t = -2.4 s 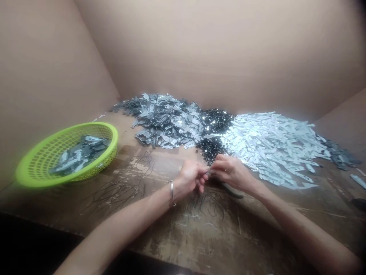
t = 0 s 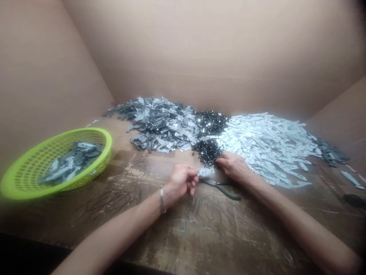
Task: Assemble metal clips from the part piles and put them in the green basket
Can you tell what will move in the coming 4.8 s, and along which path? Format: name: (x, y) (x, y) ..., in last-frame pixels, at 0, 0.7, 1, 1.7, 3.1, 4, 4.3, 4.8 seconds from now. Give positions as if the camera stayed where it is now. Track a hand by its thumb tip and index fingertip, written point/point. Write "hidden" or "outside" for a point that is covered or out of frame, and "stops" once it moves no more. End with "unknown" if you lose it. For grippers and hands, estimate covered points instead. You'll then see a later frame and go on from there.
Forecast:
light silver metal strip: hidden hidden hidden hidden hidden hidden (228, 151) (218, 165)
right hand: (221, 162)/(218, 164) (229, 161)/(222, 159) (228, 163)/(227, 167) (218, 173)/(216, 174) (217, 136)/(215, 136) (228, 143)/(228, 145) (231, 151)/(232, 152) (227, 167)/(224, 160)

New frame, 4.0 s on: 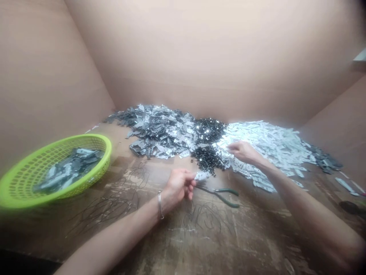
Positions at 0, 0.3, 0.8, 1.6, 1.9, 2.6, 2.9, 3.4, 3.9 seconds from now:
flat silver clip plate: (202, 176) (203, 176) (203, 180) (205, 183) (205, 183) (205, 182) (205, 181) (205, 182) (206, 186)
light silver metal strip: hidden (227, 158) (216, 171) (208, 180) (208, 181) (207, 180) (206, 180) (206, 180) (206, 185)
left hand: (197, 175)/(194, 177) (198, 176)/(196, 178) (197, 179)/(195, 181) (199, 180)/(198, 182) (199, 181)/(198, 182) (198, 180)/(197, 181) (199, 179)/(197, 180) (199, 180)/(197, 182) (208, 186)/(206, 188)
right hand: (226, 150)/(226, 151) (229, 157)/(230, 158) (225, 174)/(222, 167) (217, 181)/(214, 172) (217, 182)/(213, 173) (215, 180)/(214, 175) (215, 179)/(214, 175) (214, 180)/(214, 176) (213, 183)/(212, 176)

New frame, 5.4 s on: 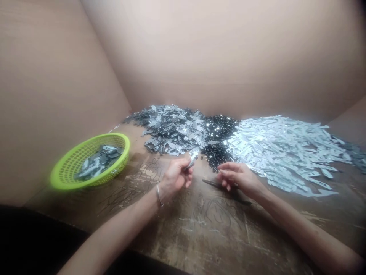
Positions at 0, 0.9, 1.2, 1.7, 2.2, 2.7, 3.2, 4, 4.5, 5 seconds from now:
flat silver clip plate: (193, 159) (193, 167) (195, 167) (194, 167) (194, 166) (198, 173) (200, 178) (199, 176) (202, 179) (201, 179)
light silver metal strip: (193, 157) (193, 166) (195, 166) (195, 166) (195, 164) (199, 172) (201, 177) (200, 175) (203, 178) (201, 178)
green-handled pliers: (226, 190) (226, 190) (226, 190) (228, 190) (223, 176) (224, 180) (222, 182) (222, 182) (222, 187) (222, 185)
left hand: (191, 160)/(192, 163) (191, 163)/(195, 172) (193, 164)/(195, 174) (193, 165)/(192, 173) (193, 163)/(191, 171) (195, 173)/(192, 178) (197, 177)/(192, 181) (196, 177)/(191, 180) (199, 180)/(194, 181) (198, 179)/(193, 181)
right hand: (222, 173)/(219, 170) (220, 173)/(216, 173) (220, 175)/(217, 174) (230, 196)/(239, 194) (232, 183)/(233, 185) (230, 185)/(233, 189) (228, 189)/(228, 189) (230, 191)/(227, 189) (228, 195)/(225, 192) (227, 194)/(225, 189)

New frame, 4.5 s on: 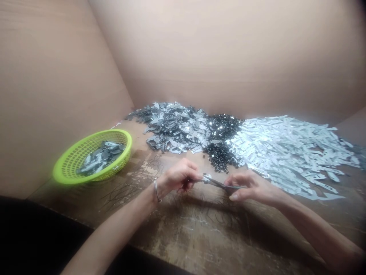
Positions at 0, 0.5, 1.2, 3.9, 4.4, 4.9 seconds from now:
right hand: (232, 195)/(228, 192) (231, 195)/(228, 189) (229, 190)/(236, 202) unknown

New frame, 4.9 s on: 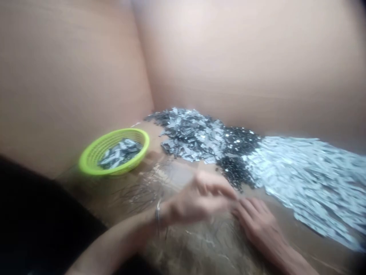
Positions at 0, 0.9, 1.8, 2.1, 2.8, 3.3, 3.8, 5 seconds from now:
flat silver clip plate: hidden (248, 174) (235, 182) (233, 184) (235, 188) (234, 192) (231, 190) (236, 189)
left hand: (226, 188)/(227, 190) (240, 173)/(242, 175) (230, 182)/(224, 182) (227, 183)/(222, 183) (230, 187)/(225, 188) (232, 190)/(228, 192) stops
right hand: (240, 213)/(236, 207) (263, 189)/(257, 181) (251, 186)/(249, 189) (245, 188)/(244, 191) (249, 188)/(250, 191) (239, 191)/(241, 191) (232, 194)/(232, 193) (243, 185)/(243, 187)

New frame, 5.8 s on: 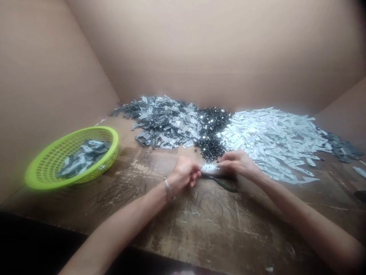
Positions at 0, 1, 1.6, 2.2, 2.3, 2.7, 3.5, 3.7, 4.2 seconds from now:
left hand: (202, 168)/(199, 169) (208, 171)/(206, 175) (207, 172)/(205, 175) (208, 172)/(205, 176) (208, 173)/(205, 177) (206, 174)/(204, 176) (197, 171)/(195, 173) (201, 174)/(199, 177) (206, 173)/(204, 177)
right hand: (220, 163)/(221, 165) (210, 175)/(210, 174) (212, 175)/(210, 172) (210, 176)/(207, 170) (210, 176)/(207, 172) (211, 175)/(205, 168) (215, 177)/(210, 180) (214, 172)/(210, 173) (211, 175)/(208, 177)

